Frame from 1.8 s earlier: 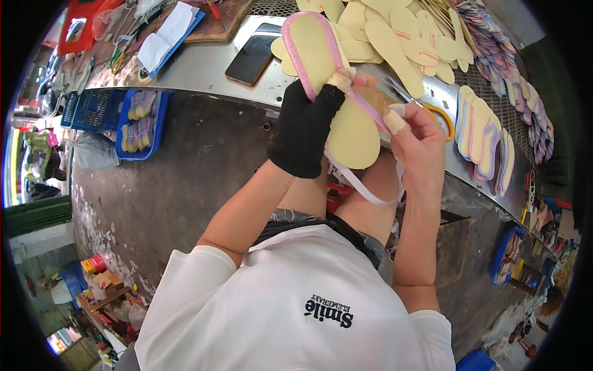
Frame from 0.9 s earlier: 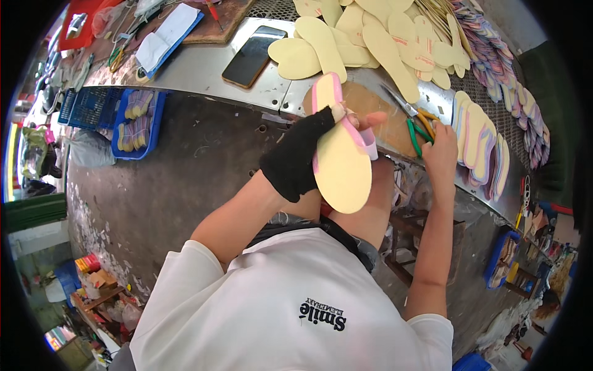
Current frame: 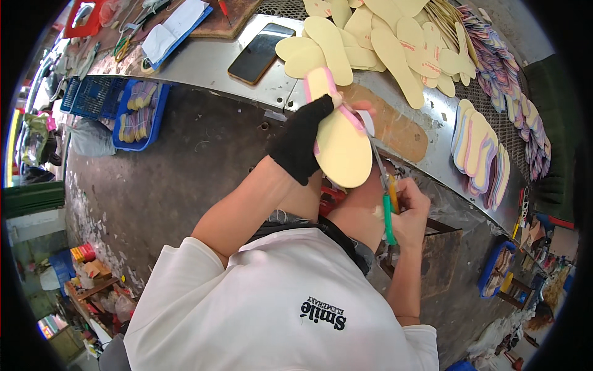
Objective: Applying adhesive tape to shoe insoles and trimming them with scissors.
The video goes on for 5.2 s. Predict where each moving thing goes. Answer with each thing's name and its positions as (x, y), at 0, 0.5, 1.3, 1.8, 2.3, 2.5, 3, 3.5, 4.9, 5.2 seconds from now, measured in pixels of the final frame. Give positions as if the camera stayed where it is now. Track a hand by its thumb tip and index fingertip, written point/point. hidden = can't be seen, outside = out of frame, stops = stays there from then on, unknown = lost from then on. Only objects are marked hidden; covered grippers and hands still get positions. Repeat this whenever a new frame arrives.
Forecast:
yellow insole with pink edging: (338, 133) (358, 113) (381, 160) (378, 161) (372, 171) (370, 170) (370, 168) (375, 185) (507, 166) (503, 175)
green and orange scissors: (386, 188) (415, 118) stops
pink adhesive tape strip: (364, 122) hidden hidden hidden (387, 106) (386, 105) (339, 170) (357, 160) (373, 114) (364, 102)
left hand: (338, 97)/(352, 110) (368, 106)/(365, 104) (399, 161)/(393, 158) (381, 122)/(379, 128) (385, 124)/(379, 129) (385, 120)/(375, 128) (368, 151)/(371, 164) (381, 143)/(376, 152) (354, 99)/(371, 109) (358, 109)/(361, 103)
right hand: (372, 203)/(392, 193) (389, 146)/(393, 148) (411, 109)/(408, 118) (400, 134)/(401, 142) (390, 147)/(392, 149) (391, 146)/(391, 147) (398, 140)/(392, 142) (415, 125)/(409, 135) (507, 178)/(511, 172) (485, 152)/(491, 146)

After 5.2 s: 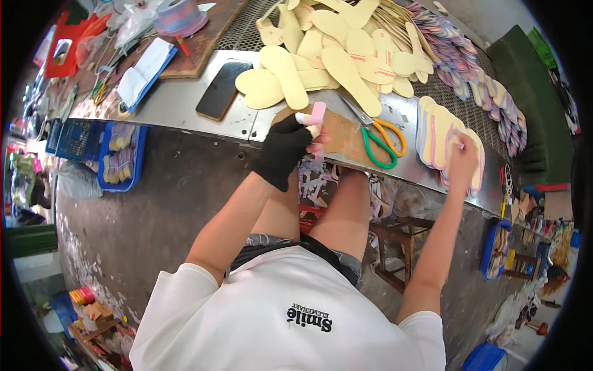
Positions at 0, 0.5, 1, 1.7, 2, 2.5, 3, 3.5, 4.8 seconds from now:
yellow insole with red print: (351, 80) (338, 70) (310, 98) (314, 115) (324, 127) (324, 132) (321, 144) (307, 140) (293, 116)
pink adhesive tape strip: (318, 121) (320, 125) (376, 144) (351, 170) (363, 162) (352, 176) (324, 202) (340, 157) (321, 154)
left hand: (312, 129)/(315, 122) (316, 129)/(319, 121) (317, 123)/(319, 117) (304, 112)/(300, 90) (318, 129)/(318, 110) (320, 136)/(322, 119) (322, 134)/(324, 117) (317, 116)/(322, 102) (314, 104)/(315, 99)
right hand: (451, 142)/(457, 134) (361, 109)/(366, 104) (388, 140)/(389, 129) (353, 156)/(349, 149) (366, 134)/(363, 123) (351, 126)/(350, 121) (344, 130)/(348, 130) (342, 146)/(346, 142) (324, 158)/(324, 156)

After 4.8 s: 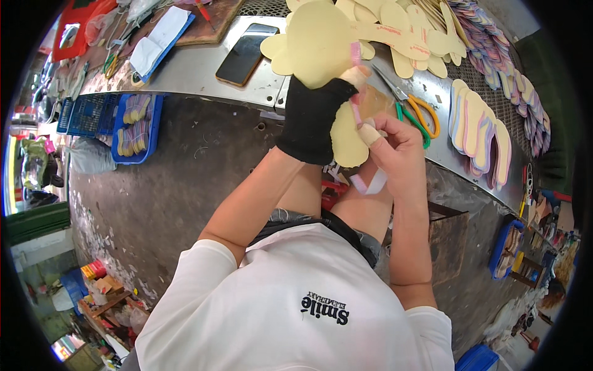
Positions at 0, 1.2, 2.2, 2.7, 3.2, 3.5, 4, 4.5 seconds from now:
yellow insole with red print: (330, 82) (368, 99) (336, 75) (335, 87) (318, 154) (332, 166) (340, 153) (340, 134)
pink adhesive tape strip: (360, 125) (376, 137) (369, 110) (378, 113) (362, 140) (379, 139) (378, 115) (361, 106)
left hand: (357, 68)/(357, 64) (372, 135)/(369, 132) (356, 90)/(362, 91) (322, 71)/(319, 59) (337, 167)/(338, 151) (351, 171)/(346, 171) (356, 137)/(363, 143) (362, 114)/(363, 105)
right hand: (362, 130)/(361, 129) (393, 80)/(386, 86) (365, 109)/(361, 119) (377, 117)/(381, 124) (365, 142)/(369, 136) (419, 128)/(418, 121) (391, 146)/(396, 138) (364, 136)/(369, 132)

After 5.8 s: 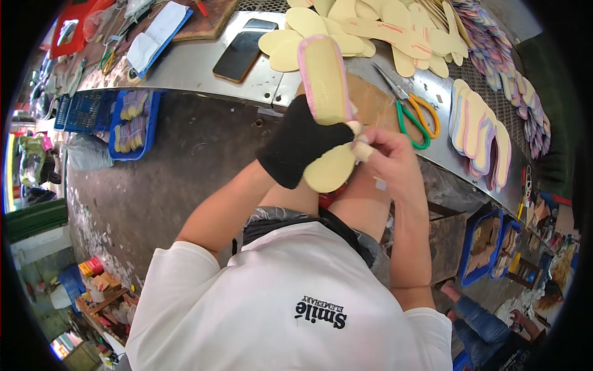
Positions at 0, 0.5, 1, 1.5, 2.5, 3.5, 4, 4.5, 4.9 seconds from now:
yellow insole with red print: (328, 113) (313, 147) (310, 149) (328, 159) (360, 146) (360, 152) (361, 158) (370, 173) (361, 181)
green and orange scissors: (407, 101) (405, 102) (398, 180) (368, 200) (414, 104) stops
pink adhesive tape strip: (350, 116) (342, 135) (333, 128) (356, 146) (380, 135) (389, 121) (381, 135) (370, 146) (378, 162)
left hand: (352, 125)/(348, 114) (326, 119)/(332, 128) (314, 120)/(320, 123) (334, 136)/(335, 130) (360, 107)/(365, 115) (375, 130)/(371, 132) (363, 100)/(359, 109) (363, 114)/(372, 114) (366, 136)/(359, 138)
right hand: (358, 143)/(356, 142) (420, 123)/(426, 107) (388, 186)/(399, 170) (357, 211)/(371, 205) (376, 135)/(378, 148) (385, 134)/(385, 150) (375, 153)/(377, 162) (369, 152)/(361, 156) (383, 129)/(380, 134)

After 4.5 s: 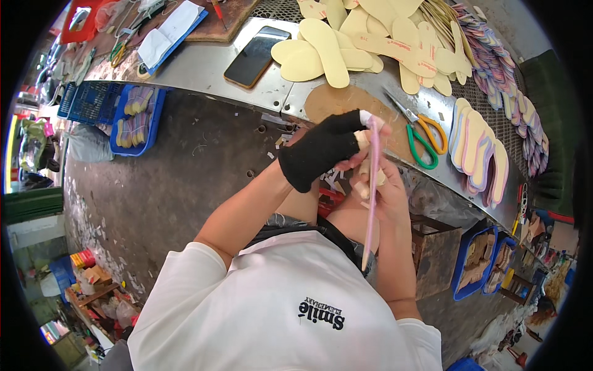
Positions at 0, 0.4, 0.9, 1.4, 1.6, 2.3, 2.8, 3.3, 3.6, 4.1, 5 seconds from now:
yellow insole with red print: (372, 185) (362, 193) (365, 180) (361, 183) (350, 179) (368, 178) (366, 177) (366, 178) (369, 177) (365, 172) (373, 158)
green and orange scissors: (416, 122) (416, 122) (416, 122) (416, 122) (414, 121) (452, 124) (431, 118) (435, 118) (424, 124) (442, 104) (425, 113)
pink adhesive tape strip: (374, 160) (379, 175) (385, 167) (376, 161) (376, 166) (389, 169) (389, 169) (389, 168) (392, 167) (388, 159) (398, 154)
left hand: (370, 129)/(377, 129) (370, 150)/(364, 151) (371, 137)/(363, 143) (366, 160)/(378, 158) (362, 168)/(370, 160) (378, 166)/(375, 166) (376, 165)/(373, 167) (377, 167)/(373, 167) (376, 166)/(373, 166) (376, 161)/(374, 161) (375, 159)/(367, 157)
right hand: (372, 165)/(365, 169) (388, 144)/(384, 149) (399, 140)/(394, 145) (399, 139)/(390, 134) (416, 140)/(421, 126) (458, 133)/(452, 114) (435, 132)/(437, 118) (427, 128)/(422, 120) (419, 131)/(417, 123) (433, 120)/(441, 114) (420, 125)/(412, 121)

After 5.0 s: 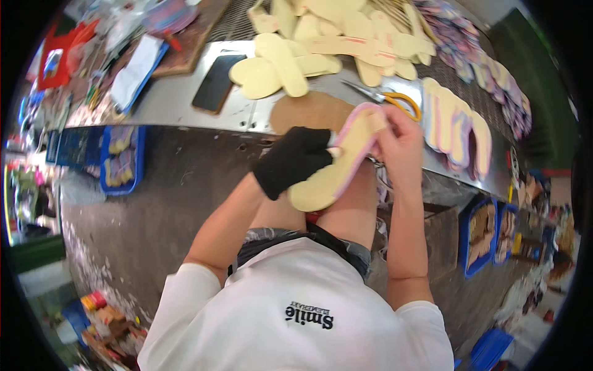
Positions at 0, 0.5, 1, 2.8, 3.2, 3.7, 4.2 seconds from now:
yellow insole with red print: (341, 158) (448, 119) stops
pink adhesive tape strip: (365, 148) (460, 120) hidden hidden hidden hidden hidden
purple-pink tape roll: (168, 11) (168, 11) (168, 11) (138, 17) (306, 102) (316, 123) (282, 124)
left hand: (338, 159)/(332, 159) (327, 142)/(330, 143) (287, 145)/(281, 137) (134, 38)/(166, 17) (258, 106)/(273, 73) (310, 136)/(311, 109) (269, 138)/(270, 109)
right hand: (376, 116)/(368, 114) (460, 148)/(464, 147) (334, 116)/(335, 112) (326, 110)/(328, 108) (337, 119)/(343, 102) (346, 132)/(356, 123) (418, 132)/(411, 126)

